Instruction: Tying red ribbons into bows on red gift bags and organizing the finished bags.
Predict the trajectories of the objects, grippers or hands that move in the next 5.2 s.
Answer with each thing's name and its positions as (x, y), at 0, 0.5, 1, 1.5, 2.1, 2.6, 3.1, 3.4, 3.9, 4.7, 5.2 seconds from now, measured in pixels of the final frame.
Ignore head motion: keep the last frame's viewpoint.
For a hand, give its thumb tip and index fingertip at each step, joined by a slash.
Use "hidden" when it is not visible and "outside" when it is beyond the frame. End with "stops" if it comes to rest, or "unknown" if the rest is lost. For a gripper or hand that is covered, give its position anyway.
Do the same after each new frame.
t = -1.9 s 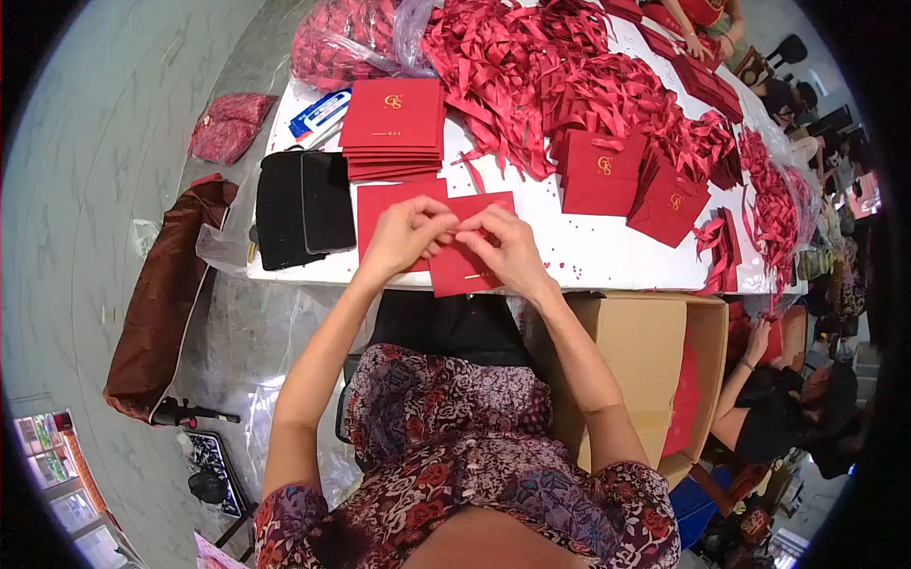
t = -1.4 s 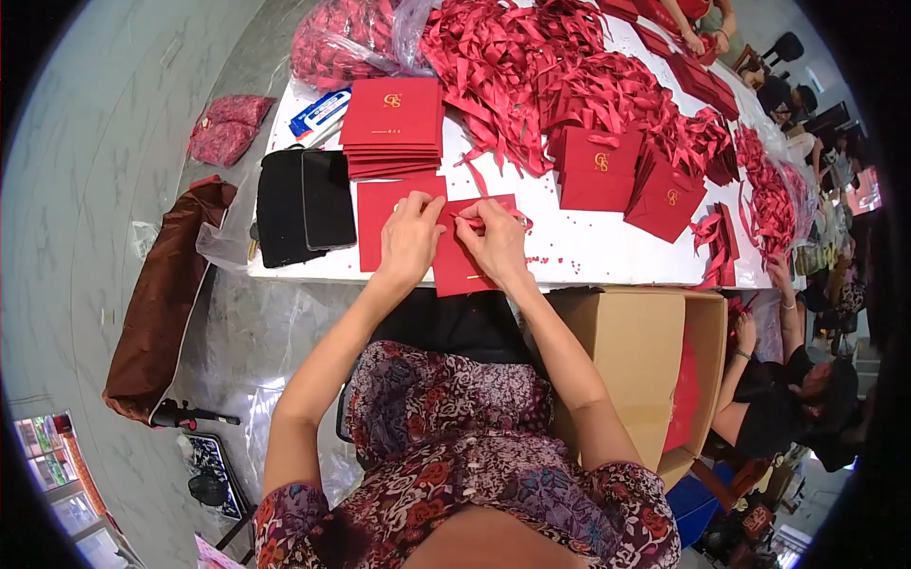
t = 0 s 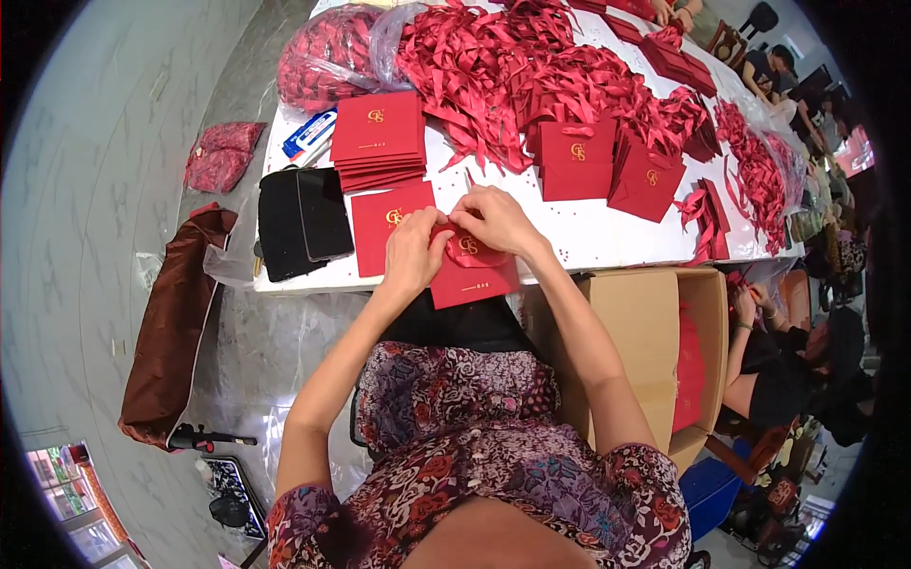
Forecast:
red gift bag with gold logo: (471, 259) (469, 265) (465, 272) (462, 278) (463, 280) (469, 261) (455, 270) (425, 238) (438, 241) (438, 243) (444, 248)
red satin ribbon: (475, 257) (480, 271) (471, 254) (469, 261) (469, 258) (488, 251) (485, 204) (418, 168) (443, 162) stops
red satin ribbon: hidden hidden hidden hidden hidden hidden hidden hidden (484, 170) (499, 212) (502, 188)
left hand: (447, 233)/(438, 222) (453, 238)/(447, 231) (446, 231)/(431, 228) (449, 210)/(436, 200) (457, 218)/(453, 213) (441, 254)/(427, 222) (450, 283)/(447, 275) (425, 263)/(419, 222) (460, 249)/(459, 214) (455, 232)/(457, 214) (445, 224)/(442, 198)
right hand: (458, 211)/(461, 209) (450, 225)/(448, 231) (477, 182)/(487, 185) (478, 195)/(486, 194) (476, 203)/(480, 199) (507, 190)/(509, 189) (499, 166)/(500, 171) (481, 168)/(489, 168) (497, 202)/(503, 199) (543, 231)/(549, 230) (473, 226)/(471, 219)

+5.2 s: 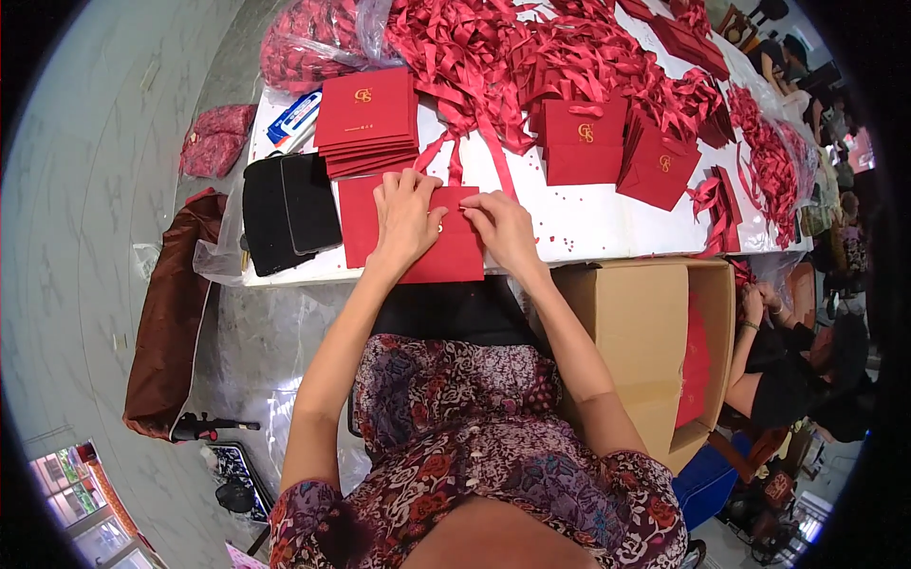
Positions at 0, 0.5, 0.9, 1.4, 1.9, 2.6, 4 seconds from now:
red gift bag with gold logo: (440, 236) (444, 246) (446, 258) (446, 263) (452, 260) (459, 244) (447, 247)
red satin ribbon: (440, 148) (444, 152) (445, 169) (451, 184) (451, 194) (449, 191) (437, 174)
red satin ribbon: (503, 171) (501, 169) (500, 170) (499, 179) (512, 270) (490, 241) (487, 218)
left hand: (440, 210)/(436, 182) (446, 212)/(447, 194) (450, 220)/(450, 203) (458, 229)/(446, 216) (466, 240)/(457, 231) (469, 234)/(467, 226) (423, 235)/(414, 197)
right hand: (470, 212)/(468, 204) (466, 208)/(474, 203) (460, 214)/(473, 206) (478, 238)/(485, 224) (485, 221)/(483, 215) (477, 190)/(478, 193) (518, 185)/(525, 185)

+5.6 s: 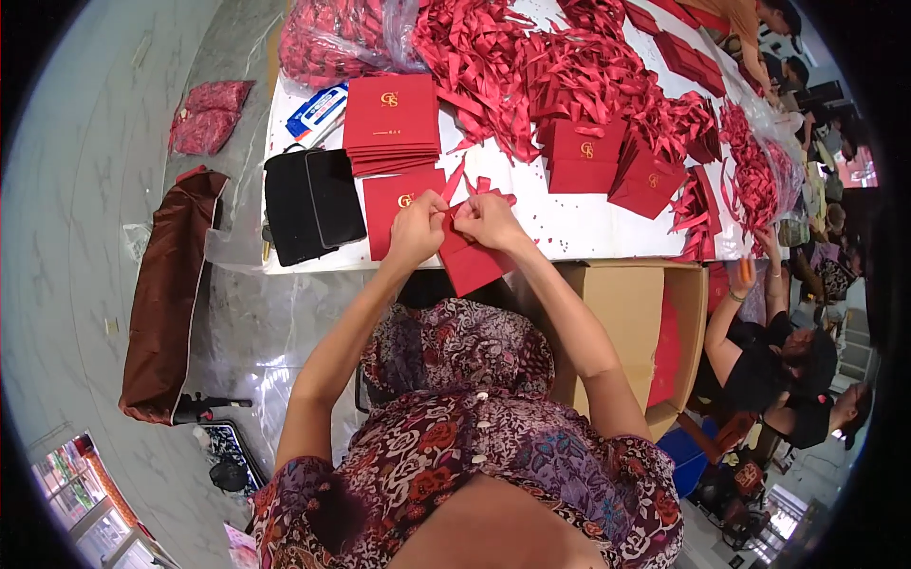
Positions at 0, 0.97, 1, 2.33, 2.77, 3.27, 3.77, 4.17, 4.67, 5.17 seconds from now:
red gift bag with gold logo: (473, 249) (471, 248) (471, 247) (461, 252) (460, 254) (461, 248) (464, 232) (475, 249) (471, 253) (464, 250)
red satin ribbon: (454, 181) (453, 183) (453, 183) (456, 186) (455, 183) (463, 184) (472, 186) (477, 192) (476, 201) (470, 197)
red satin ribbon: (487, 191) (455, 215) (455, 215) (472, 222) (463, 222) (470, 220) (481, 210) (493, 197) (493, 210) (480, 207)
left hand: (436, 214)/(440, 207) (443, 215)/(436, 207) (442, 216)/(436, 207) (443, 219)/(437, 216) (449, 207)/(435, 204) (459, 205)/(452, 203) (451, 234)/(430, 195) (470, 260)/(453, 227) (469, 258)/(461, 228) (459, 254)/(450, 228)
right hand: (457, 224)/(464, 224) (464, 203)/(463, 199) (467, 200)/(466, 196) (484, 191)/(489, 191) (463, 196)/(472, 191) (466, 194)/(465, 192) (489, 179)/(485, 179) (502, 169)/(500, 169) (510, 187)/(509, 187) (507, 208)/(505, 205)

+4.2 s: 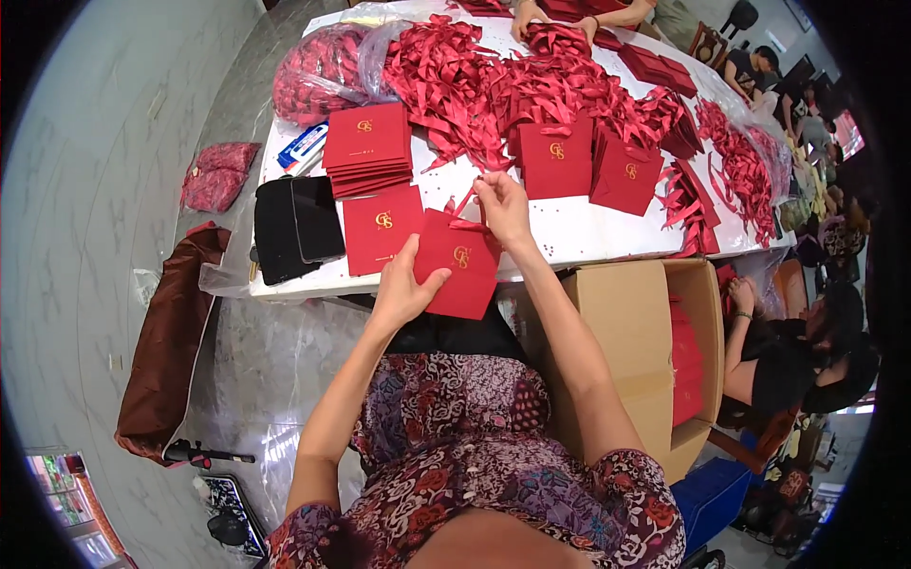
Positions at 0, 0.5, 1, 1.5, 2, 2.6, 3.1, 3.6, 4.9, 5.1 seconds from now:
red gift bag with gold logo: (455, 265) (451, 267) (445, 267) (447, 274) (453, 275) (455, 276) (459, 262) (469, 294) (553, 174) (553, 174)
red satin ribbon: (451, 205) (448, 209) (443, 208) (439, 206) (445, 201) (451, 196) (453, 211) (459, 231) hidden hidden
red satin ribbon: (468, 211) (467, 218) (456, 220) (452, 230) (455, 227) (461, 230) (469, 230) (487, 222) (556, 140) (556, 140)
left hand: (448, 271)/(430, 241) (446, 267)/(438, 240) (437, 266)/(427, 244) (445, 277)/(427, 253) (445, 231)/(437, 216) (451, 219)/(448, 216) (449, 244)/(429, 220) (470, 290)/(461, 268) (425, 260)/(417, 236) (428, 260)/(421, 236)
right hand: (474, 182)/(474, 184) (482, 195)/(483, 197) (484, 220)/(483, 220) (461, 206)/(463, 204) (456, 206)/(459, 204) (462, 207)/(461, 205) (481, 202)/(478, 202) (487, 180)/(487, 180) (503, 186)/(496, 161) (447, 188)/(431, 167)

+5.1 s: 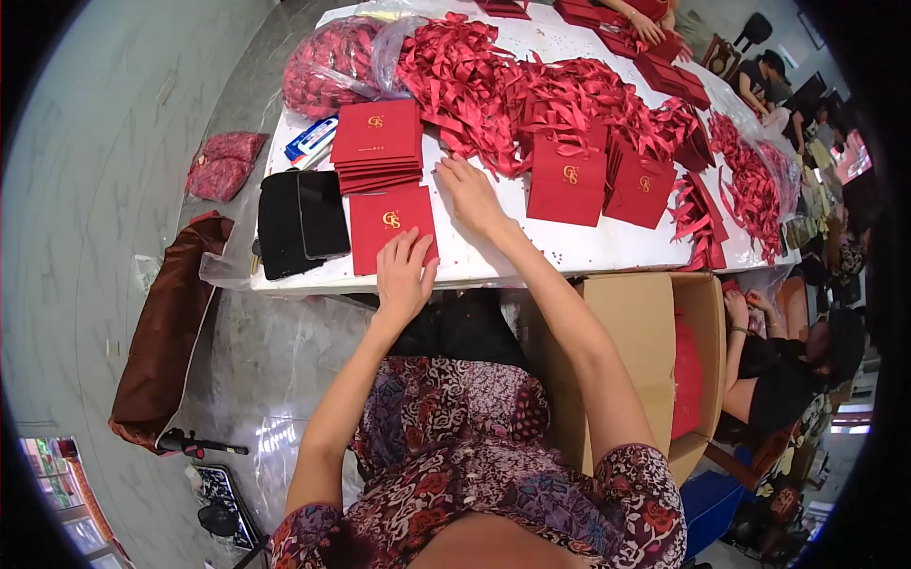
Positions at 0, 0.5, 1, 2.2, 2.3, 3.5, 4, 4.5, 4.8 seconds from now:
red gift bag with gold logo: (393, 229) (412, 242) (429, 252) (442, 278) (442, 276) (422, 267) (436, 275) (417, 254) (425, 251)
red satin ribbon: hidden (468, 171) (528, 242) (528, 232) (529, 231) (513, 215) (512, 215) (471, 235) (457, 209)
left hand: (434, 262)/(427, 237) (449, 277)/(449, 253) (442, 235)/(431, 207) (443, 244)/(443, 234) (444, 245)/(447, 236) (449, 249)/(451, 241) (459, 263)/(452, 251) (430, 219)/(419, 214) (461, 234)/(452, 222)
right hand: (456, 188)/(440, 166) (473, 207)/(471, 205) (582, 238)/(574, 232) (461, 240)/(469, 237) (465, 240)/(473, 237) (462, 239)/(458, 240) (454, 223)/(454, 227) (475, 254)/(478, 256) (466, 207)/(460, 217)

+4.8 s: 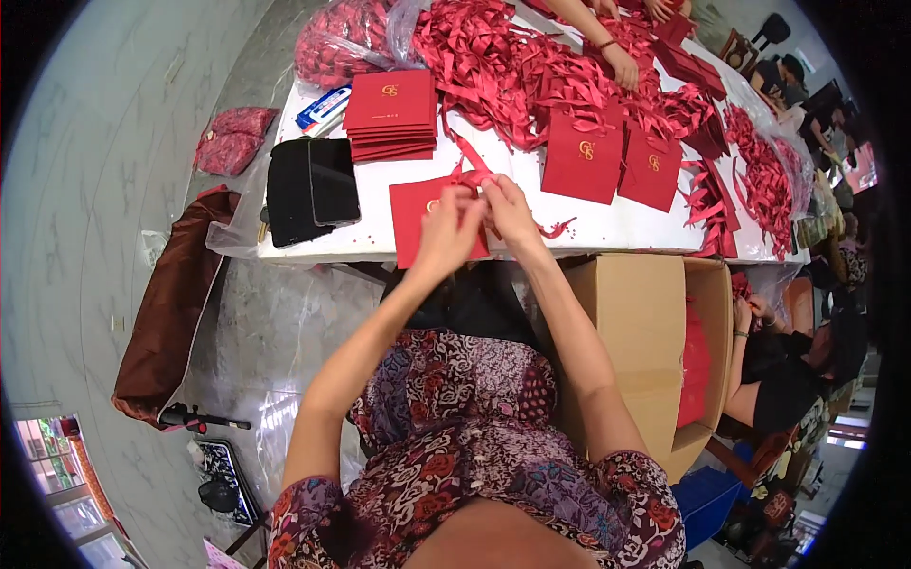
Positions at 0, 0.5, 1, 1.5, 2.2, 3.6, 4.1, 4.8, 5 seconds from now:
red gift bag with gold logo: (437, 220) (448, 218) (450, 219) (450, 219) (465, 233) (464, 237) (476, 230) (475, 225) (475, 221)
red satin ribbon: (471, 179) (490, 209) (439, 216) (459, 248) (466, 208) (462, 211) (460, 208) (465, 208) (458, 204)
left hand: (475, 204)/(466, 193) (468, 238)/(472, 231) (438, 217)/(431, 207) (454, 231)/(445, 214) (446, 227)/(427, 193) (447, 224)/(444, 190) (445, 217)/(431, 195) (441, 213)/(443, 198) (438, 213)/(440, 202)
right hand: (480, 177)/(474, 188) (499, 169)/(496, 171) (451, 224)/(441, 208) (455, 222)/(453, 225) (466, 205)/(469, 199) (461, 205)/(464, 201) (452, 207)/(457, 201) stops

